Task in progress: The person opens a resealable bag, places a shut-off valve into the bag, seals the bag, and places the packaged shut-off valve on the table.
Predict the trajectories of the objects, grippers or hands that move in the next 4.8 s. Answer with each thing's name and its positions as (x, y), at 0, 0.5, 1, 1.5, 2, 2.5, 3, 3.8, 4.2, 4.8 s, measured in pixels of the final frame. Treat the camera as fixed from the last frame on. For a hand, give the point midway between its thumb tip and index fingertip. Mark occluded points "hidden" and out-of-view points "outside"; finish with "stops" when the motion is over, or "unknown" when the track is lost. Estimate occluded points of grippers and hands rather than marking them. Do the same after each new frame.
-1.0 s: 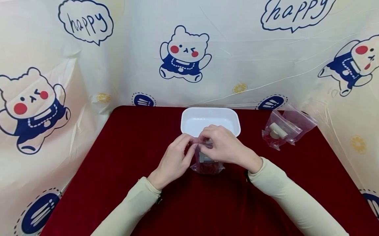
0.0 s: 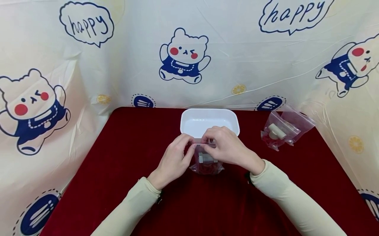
left hand: (191, 145) (194, 145) (194, 145) (194, 146) stops
right hand: (197, 145) (201, 146) (206, 145) (206, 146) (204, 147) (208, 146) (212, 145) (216, 147) (218, 147) (220, 147)

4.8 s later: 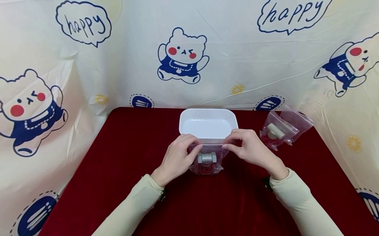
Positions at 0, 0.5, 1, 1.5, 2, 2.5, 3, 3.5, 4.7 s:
clear resealable bag containing a silver metal valve: (207, 157) (208, 157) (207, 159) (208, 157) (207, 157) (207, 157) (209, 157) (216, 154) (244, 140)
left hand: (195, 147) (199, 146) (203, 145) (192, 145) (187, 145) stops
right hand: (218, 147) (220, 147) (206, 148) (207, 148) (205, 148) (205, 149) (207, 149) (216, 144) (247, 130)

